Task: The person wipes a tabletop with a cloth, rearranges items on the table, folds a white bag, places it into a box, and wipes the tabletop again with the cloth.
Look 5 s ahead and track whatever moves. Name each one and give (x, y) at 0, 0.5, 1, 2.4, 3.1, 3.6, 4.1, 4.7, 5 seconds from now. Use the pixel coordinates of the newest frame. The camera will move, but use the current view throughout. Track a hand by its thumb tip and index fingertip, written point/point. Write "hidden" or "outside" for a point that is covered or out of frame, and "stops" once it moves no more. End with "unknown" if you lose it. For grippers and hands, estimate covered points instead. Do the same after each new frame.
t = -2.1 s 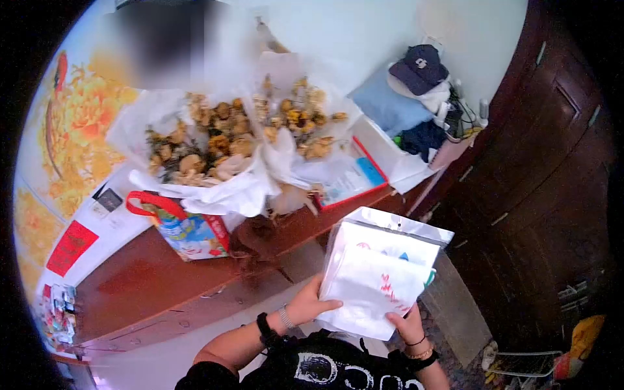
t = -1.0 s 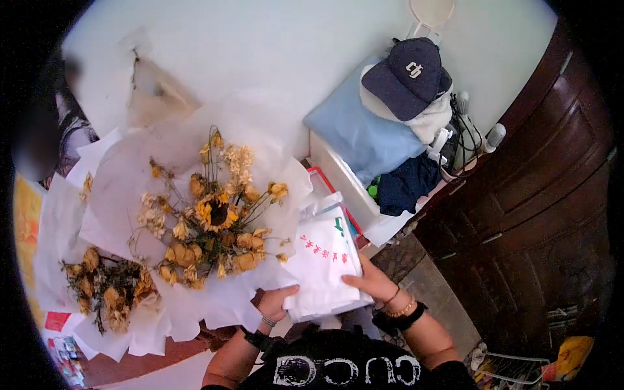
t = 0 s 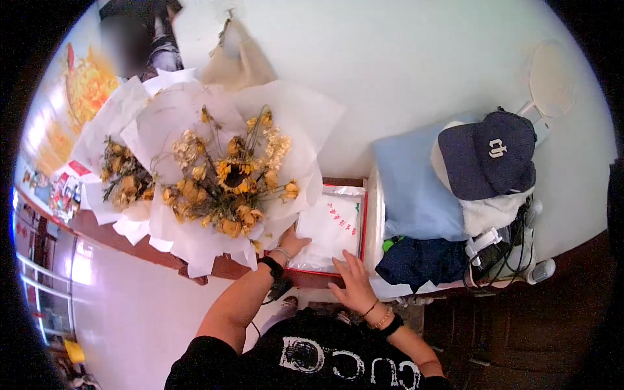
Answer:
left hand: (308, 240)/(296, 218) (288, 238)/(281, 224) (278, 243)/(277, 221) (282, 242)/(280, 235) (307, 243)/(295, 225) (304, 248)/(297, 232) (317, 249)/(320, 228) stops

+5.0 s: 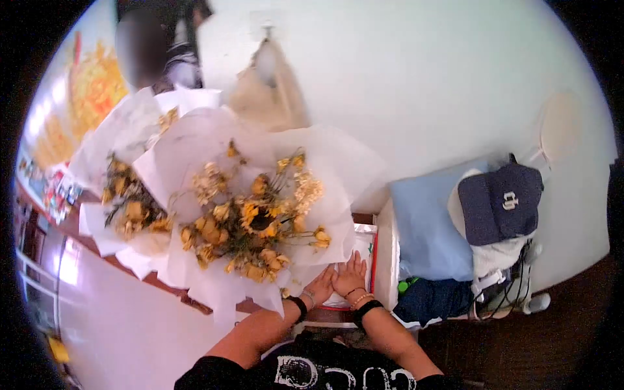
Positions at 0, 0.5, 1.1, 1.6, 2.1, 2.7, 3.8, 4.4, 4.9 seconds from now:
left hand: (335, 283)/(333, 264) (335, 285)/(335, 267) (334, 287)/(333, 269) (335, 288)/(333, 269) (338, 285)/(340, 266) (334, 288)/(338, 267) (296, 270)/(294, 254) (332, 285)/(335, 266) (340, 290)/(341, 270)

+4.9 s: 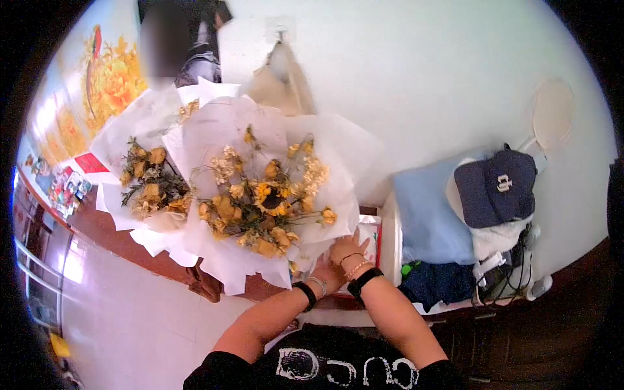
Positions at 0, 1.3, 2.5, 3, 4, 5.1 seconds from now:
stack of white bags with red print: (353, 252) (351, 247) (346, 265) stops
brown wiping cloth: (203, 282) (203, 282) (203, 282) (203, 282) (200, 284) (207, 297)
left hand: (346, 277)/(347, 258) (339, 293)/(344, 271) (347, 294)/(348, 273) (234, 294)/(215, 282) (197, 286)/(197, 272) (201, 293)/(205, 283)
right hand: (332, 247)/(339, 232) (345, 264)/(355, 250) (424, 334)/(417, 320) (386, 328)/(379, 316) (211, 299)/(204, 280) (214, 300)/(214, 291)

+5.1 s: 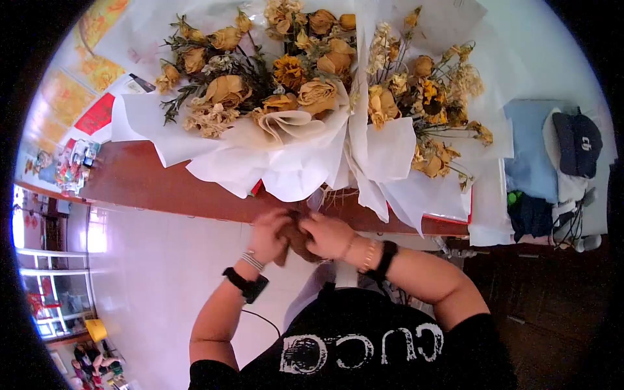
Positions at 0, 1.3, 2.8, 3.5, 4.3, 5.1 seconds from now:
brown wiping cloth: (294, 238) (433, 240) (279, 215) (346, 326) (268, 275) (196, 212)
left hand: (284, 234)/(290, 219) (423, 245)/(431, 227) (268, 215)/(263, 196) (329, 324)/(334, 319) (245, 286)/(249, 277) (182, 223)/(191, 205)
right hand: (311, 241)/(306, 228) (445, 244)/(448, 236) (284, 208)/(276, 191) (345, 321)/(344, 315) (292, 316)/(295, 303) (198, 225)/(194, 209)

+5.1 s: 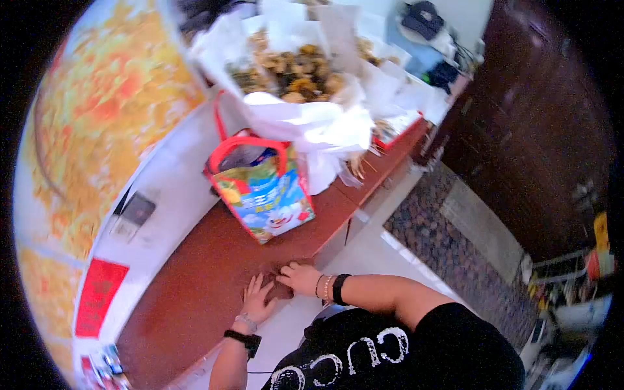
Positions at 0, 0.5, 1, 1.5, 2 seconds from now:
brown wiping cloth: (279, 281) (319, 252) (316, 248) (364, 204) (387, 174)
left hand: (276, 302)/(269, 280) (304, 269)/(312, 251) (311, 263)/(323, 250) (359, 215)/(366, 207) (389, 181)/(394, 174)
right hand: (293, 285)/(278, 276) (335, 264)/(337, 248) (320, 256)/(319, 250) (364, 211)/(365, 202) (388, 182)/(385, 178)

